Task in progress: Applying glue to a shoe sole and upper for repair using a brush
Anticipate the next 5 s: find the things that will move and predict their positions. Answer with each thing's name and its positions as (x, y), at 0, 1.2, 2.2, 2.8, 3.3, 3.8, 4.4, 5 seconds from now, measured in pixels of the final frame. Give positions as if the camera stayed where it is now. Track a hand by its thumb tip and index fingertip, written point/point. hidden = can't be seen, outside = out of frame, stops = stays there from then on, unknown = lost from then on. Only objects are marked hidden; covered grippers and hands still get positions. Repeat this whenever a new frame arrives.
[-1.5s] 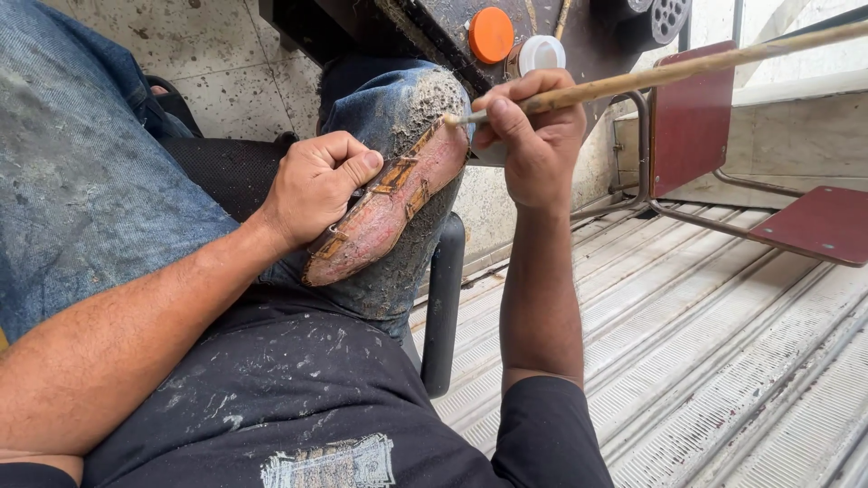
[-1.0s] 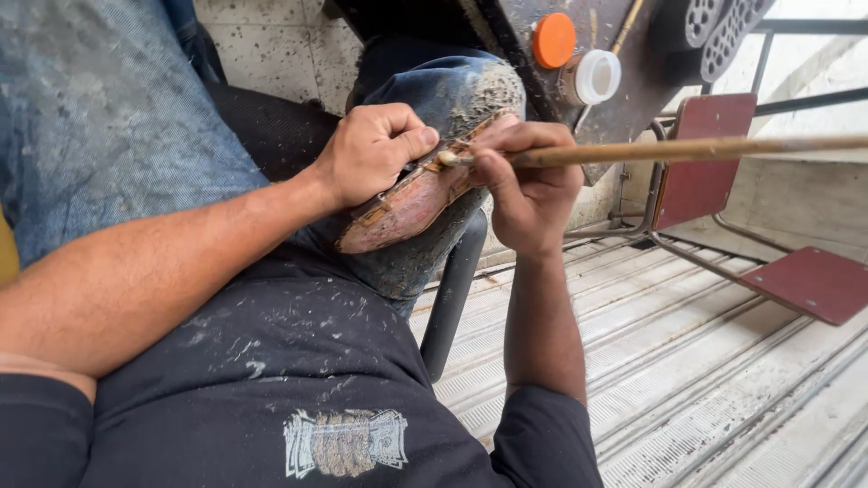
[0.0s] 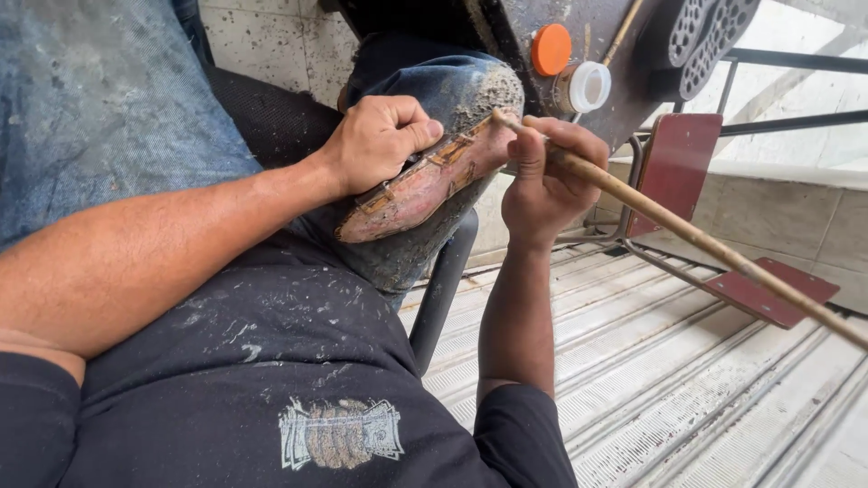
brown sandal with pink underside: (425, 183) (442, 175) (450, 147) (458, 137) (452, 142) (454, 147) (458, 136) (455, 147)
long wooden-handled glue brush: (678, 225) (771, 150) (646, 226) (675, 261) (643, 274) (698, 194) (644, 218) (686, 155)
left hand: (439, 124)/(435, 137) (431, 141)/(452, 129) (465, 85)/(471, 80) (443, 150)/(455, 80) (441, 151)/(429, 117) (453, 152)/(440, 125) (464, 150)/(443, 136) (452, 143)/(437, 129)
right hand: (528, 129)/(553, 137) (629, 92)/(639, 90) (508, 166)/(535, 156) (536, 130)/(549, 142) (527, 141)/(541, 151) (558, 108)/(581, 116) (483, 150)/(520, 155) (542, 105)/(580, 109)

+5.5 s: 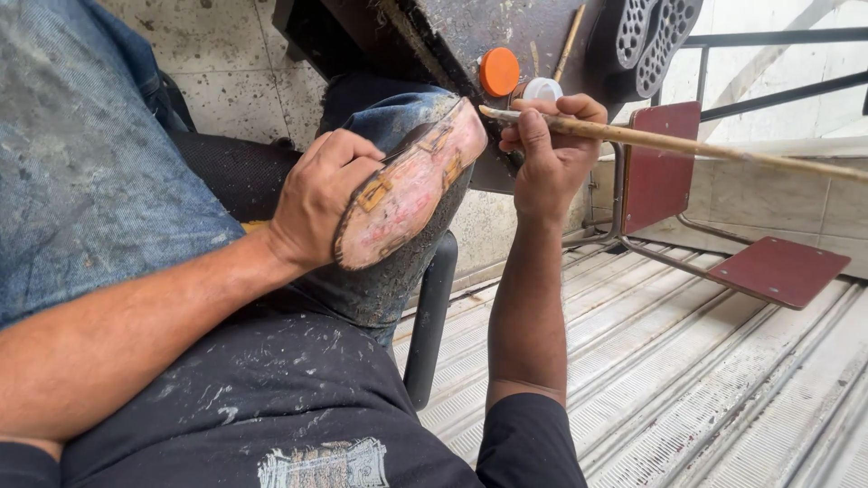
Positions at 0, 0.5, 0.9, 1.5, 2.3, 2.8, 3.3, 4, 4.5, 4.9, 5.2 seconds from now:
brown sandal with pink underside: (411, 187) (397, 199) (389, 203) (389, 201) (388, 188) (388, 188) (396, 199) (410, 185) (408, 185) (407, 185) (395, 190)
long wooden-handled glue brush: (674, 144) (667, 139) (642, 139) (597, 185) (558, 271) (560, 288) (612, 268) (726, 146) (685, 158) (633, 228) (587, 253)
left hand: (395, 195)/(382, 182) (366, 196)/(361, 194) (369, 210)/(359, 192) (381, 221)/(361, 190) (394, 229)/(358, 188) (396, 222)/(359, 187) (386, 213)/(359, 188) (402, 171)/(374, 158) (395, 181)/(400, 153) (404, 191)/(384, 179) (405, 187)/(382, 183)
right hand: (535, 109)/(564, 106) (523, 111)/(551, 112) (484, 132)/(510, 126) (444, 167)/(473, 169) (386, 228)/(426, 235) (381, 231)/(419, 247) (424, 182)/(463, 185) (576, 106)/(586, 104) (590, 112)/(604, 112) (620, 180)/(577, 173) (420, 203)/(453, 195)

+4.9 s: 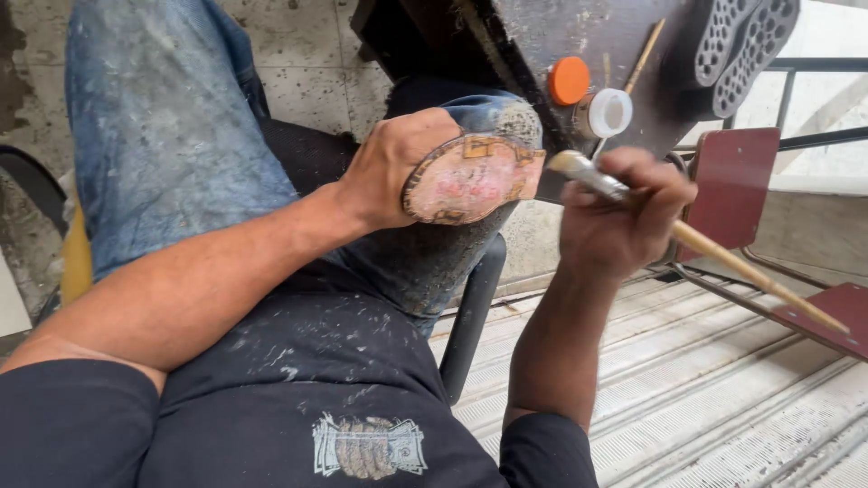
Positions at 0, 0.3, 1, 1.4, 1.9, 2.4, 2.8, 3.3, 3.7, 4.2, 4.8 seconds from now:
long wooden-handled glue brush: (698, 241) (650, 258) (679, 197) (643, 200) (643, 226) (693, 239) (677, 247) (638, 256) (642, 296) (631, 283) (641, 356)
left hand: (468, 183)/(451, 170) (471, 178)/(449, 174) (479, 185)/(437, 176) (481, 182)/(445, 178) (498, 212)/(447, 170) (468, 172)/(431, 173) (478, 187)/(450, 181) (479, 180)/(451, 181) (476, 180)/(455, 171) (479, 172)/(450, 165) (469, 179)/(451, 163)
right hand: (690, 191)/(644, 181) (486, 193)/(517, 189) (549, 152)/(579, 151) (508, 176)/(555, 165) (497, 210)/(536, 200) (547, 185)/(571, 187) (535, 169)/(556, 180) (495, 213)/(529, 220) (489, 214)/(514, 227) (476, 230)/(497, 237) (476, 247)/(490, 256)

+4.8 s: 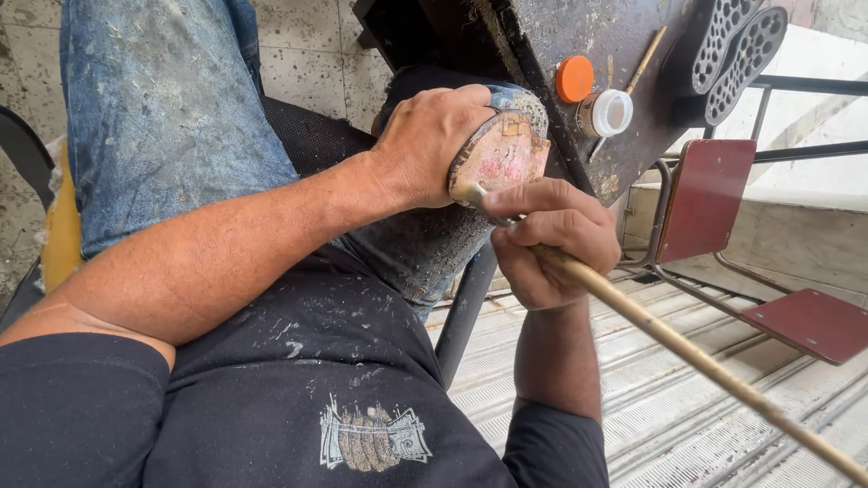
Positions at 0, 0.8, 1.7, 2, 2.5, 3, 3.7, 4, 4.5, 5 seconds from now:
brown sandal with pink underside: (499, 159) (495, 167) (492, 131) (497, 192) (458, 202) stops
long wooden-handled glue brush: (660, 333) (677, 276) (796, 190) (738, 184) (714, 285) (687, 276) (691, 243) (701, 233) (709, 204) (697, 224)
left hand: (483, 165)/(468, 148) (495, 165)/(485, 152) (459, 192)/(496, 162) (474, 167)/(504, 143) (488, 155)/(501, 130) (469, 166)/(483, 144) (464, 165)/(478, 154) stops
right hand: (502, 226)/(514, 236) (495, 224)/(524, 226) (660, 125)/(671, 125) (672, 128)/(677, 132) (606, 220)/(633, 220) (553, 172)/(569, 178) (543, 158)/(561, 169) (553, 155)/(568, 168) (567, 178)/(581, 188) (556, 161)/(578, 168)

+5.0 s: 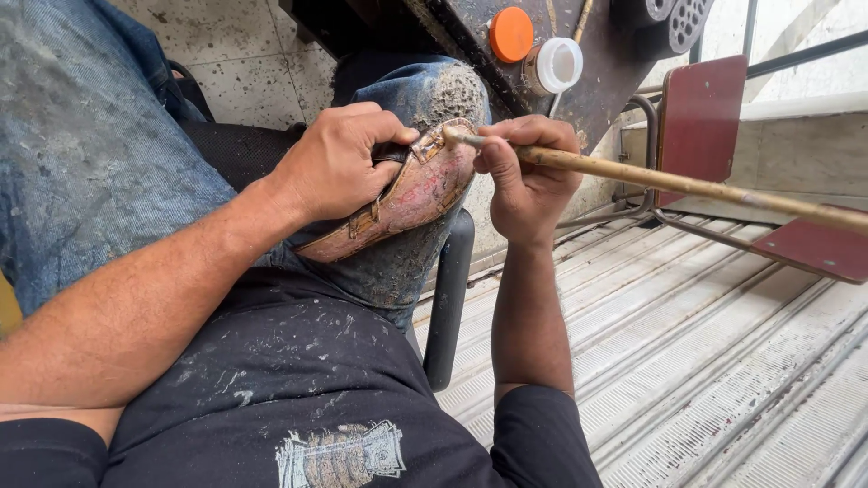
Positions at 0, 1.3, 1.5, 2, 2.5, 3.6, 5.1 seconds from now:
long wooden-handled glue brush: (655, 179) (656, 142) (644, 136) (664, 140) (665, 201) (678, 161) (614, 208)
right hand: (490, 137)/(518, 139) (499, 106)/(518, 113) (482, 110)/(503, 117) (498, 117)/(519, 121) (529, 155)/(547, 162) (519, 128)/(534, 142) (427, 167)/(453, 179)

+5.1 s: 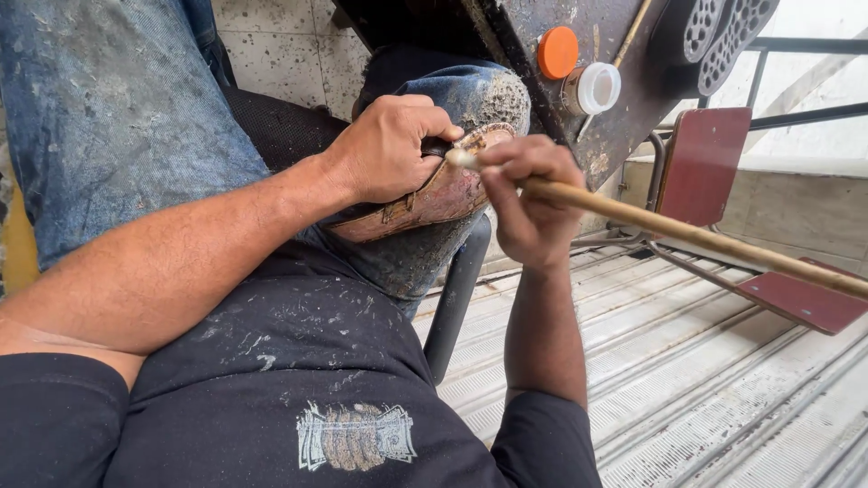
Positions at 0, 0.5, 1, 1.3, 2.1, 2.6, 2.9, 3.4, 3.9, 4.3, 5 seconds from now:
brown sandal with pink underside: (427, 197) (429, 192) (434, 190) (435, 192) (442, 198) (460, 150) (476, 136) (461, 149) (464, 152) (451, 166) (446, 171)
long wooden-handled glue brush: (658, 225) (669, 149) (691, 153) (700, 149) (794, 151) (759, 156) (711, 196) (704, 192) (700, 186) (678, 215) (687, 218)
left hand: (447, 153)/(456, 147) (442, 151)/(456, 149) (440, 156)/(454, 144) (443, 149)/(460, 139) (426, 182)/(434, 142) (447, 123)/(445, 104) (466, 100)/(460, 84) (444, 132)/(434, 109) (437, 144)/(444, 161) (444, 148)/(426, 165) (447, 154)/(456, 153)
right hand: (481, 162)/(504, 177) (504, 128)/(536, 129) (530, 124)/(554, 128) (548, 123)/(566, 130) (641, 101)/(651, 94) (649, 100)/(665, 101) (687, 131)/(679, 151) (535, 138)/(559, 137) (550, 135)/(567, 139) (548, 153)/(564, 158) (549, 152)/(561, 160)

